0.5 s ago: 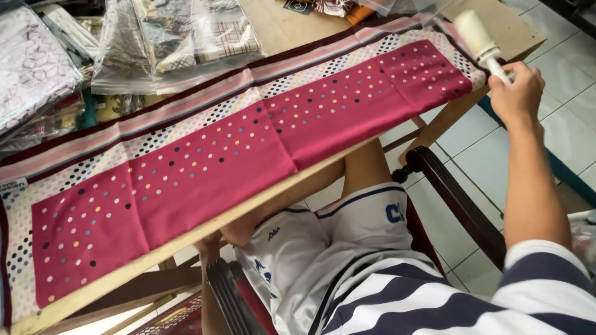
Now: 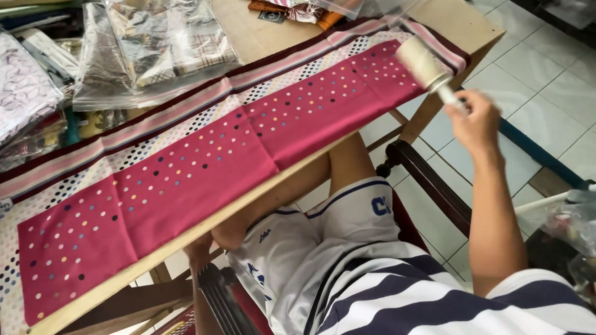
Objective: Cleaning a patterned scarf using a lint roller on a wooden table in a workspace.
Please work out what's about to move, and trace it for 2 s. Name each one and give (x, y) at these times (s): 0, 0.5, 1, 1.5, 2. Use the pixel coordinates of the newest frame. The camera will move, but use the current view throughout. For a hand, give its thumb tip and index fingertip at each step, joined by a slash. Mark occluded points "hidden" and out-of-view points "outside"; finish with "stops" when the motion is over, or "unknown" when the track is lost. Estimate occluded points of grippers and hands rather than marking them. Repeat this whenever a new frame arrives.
white lint roller: (429, 72) (430, 74) (285, 150) (410, 51) (383, 41)
right hand: (454, 107)/(457, 98) (448, 108)/(453, 99) (330, 176)/(325, 158) (426, 87)/(433, 76) (402, 75)/(409, 60)

